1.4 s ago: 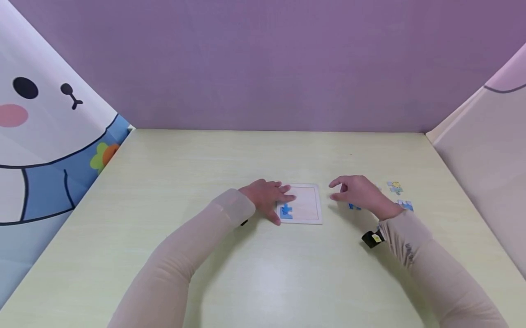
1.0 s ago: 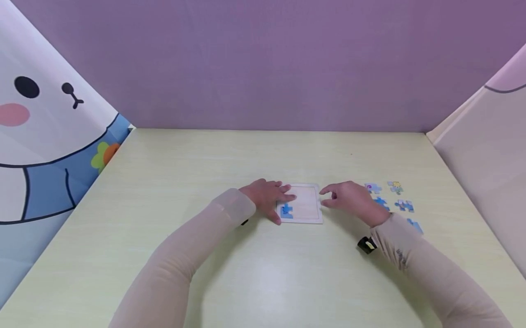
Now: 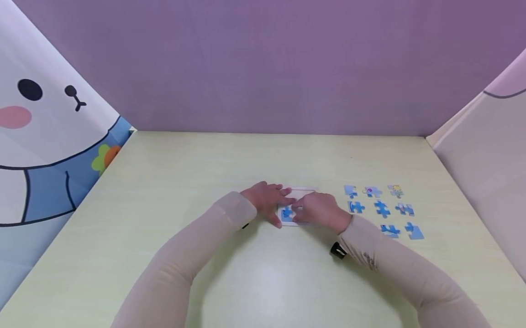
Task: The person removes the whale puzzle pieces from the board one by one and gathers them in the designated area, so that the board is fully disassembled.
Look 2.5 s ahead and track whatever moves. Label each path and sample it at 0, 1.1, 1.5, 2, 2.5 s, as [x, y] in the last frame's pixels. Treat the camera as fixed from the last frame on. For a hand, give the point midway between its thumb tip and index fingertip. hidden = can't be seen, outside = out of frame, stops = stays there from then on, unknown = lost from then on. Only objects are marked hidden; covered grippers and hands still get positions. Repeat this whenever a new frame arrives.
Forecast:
blue corner puzzle piece: [287, 214] [287, 214] [285, 214] [287, 213] [301, 213]

